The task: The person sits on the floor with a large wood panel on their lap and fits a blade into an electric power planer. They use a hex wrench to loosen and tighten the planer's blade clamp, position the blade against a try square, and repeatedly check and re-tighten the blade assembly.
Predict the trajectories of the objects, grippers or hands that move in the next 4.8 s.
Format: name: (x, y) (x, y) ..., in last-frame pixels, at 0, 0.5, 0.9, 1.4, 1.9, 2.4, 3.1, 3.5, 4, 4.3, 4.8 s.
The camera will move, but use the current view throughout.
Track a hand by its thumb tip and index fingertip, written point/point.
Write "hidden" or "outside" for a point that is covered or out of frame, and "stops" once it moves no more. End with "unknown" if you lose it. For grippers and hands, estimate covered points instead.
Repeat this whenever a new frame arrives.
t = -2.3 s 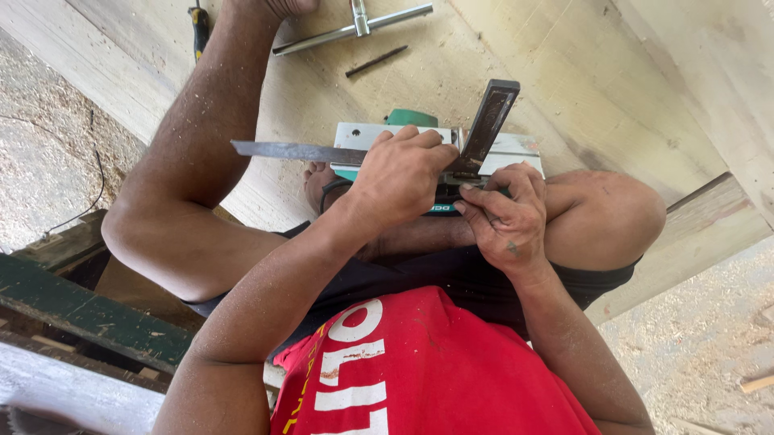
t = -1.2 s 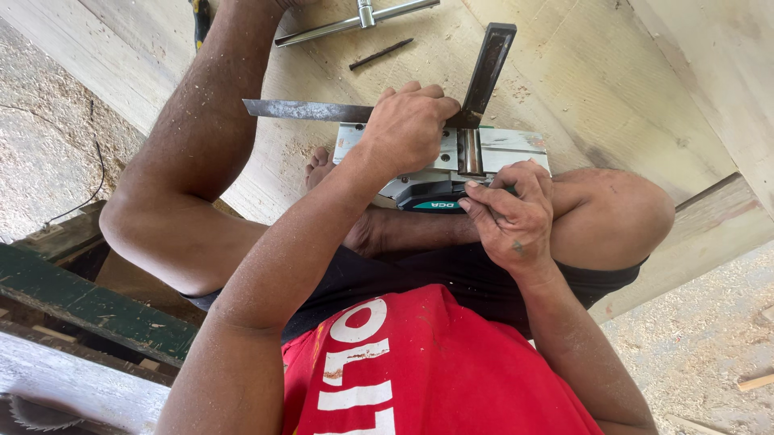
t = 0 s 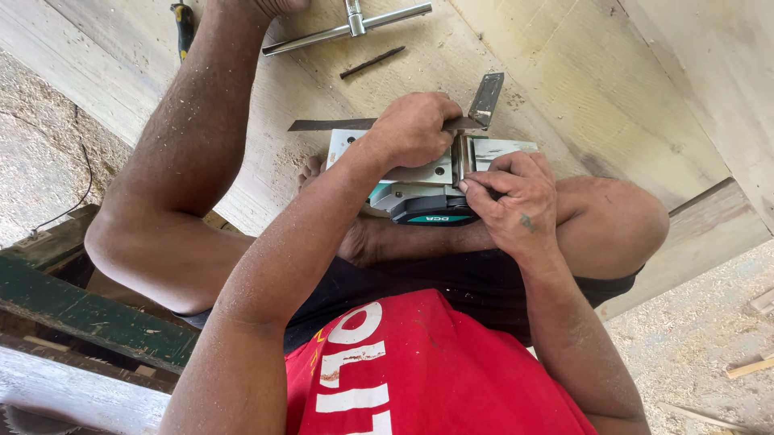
metal try square: (417, 123) (410, 108) (399, 119) (389, 119) (393, 120) (397, 123) (398, 122) (398, 124) (396, 129) (407, 170) (404, 171)
left hand: (448, 136)/(454, 130) (447, 117)/(449, 81) (434, 119)/(445, 108) (438, 116)/(447, 116) (436, 121)/(450, 112) (420, 134)/(451, 113) (418, 139)/(452, 113) (418, 139)/(452, 114) (422, 131)/(448, 113) (426, 178)/(445, 160) (429, 184)/(449, 160)
right hand: (466, 187)/(469, 178) (466, 194)/(472, 180) (453, 218)/(458, 196) stops

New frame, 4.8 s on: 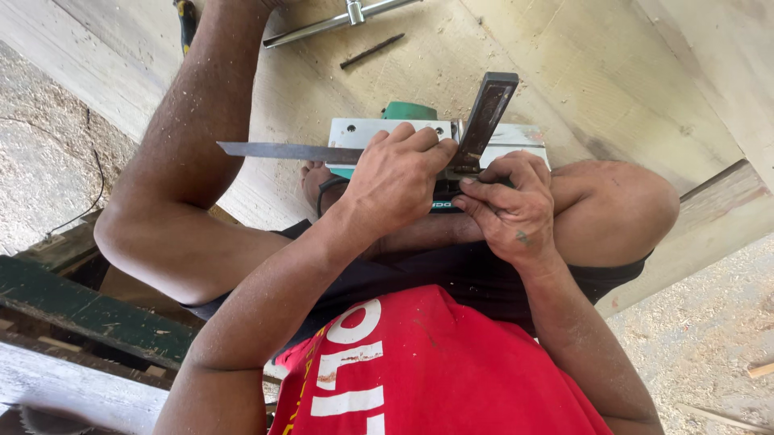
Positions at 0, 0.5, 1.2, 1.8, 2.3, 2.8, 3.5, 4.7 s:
metal try square: (405, 157) (404, 157) (360, 96) (396, 89) stops
chrome T-handle wrench: (347, 18) (347, 18) (347, 18) outside (362, 233) (308, 167) (336, 31) (336, 31)
small chrome socket bit: hidden hidden outside outside (383, 238) (427, 262) (448, 190) (447, 135)
left hand: (431, 172)/(451, 147) (431, 172)/(452, 145) (398, 87)/(406, 71) (359, 8)/outside (378, 200)/(375, 208) (331, 99)/(333, 108) (439, 185)/(427, 181) (440, 137)/(430, 130)
right hand: (456, 202)/(465, 184) (456, 201)/(465, 184) (458, 200)/(468, 186) (477, 198)/(487, 180) (399, 241)/(401, 243) (425, 261)/(428, 264) (443, 215)/(471, 181) (445, 206)/(453, 188)

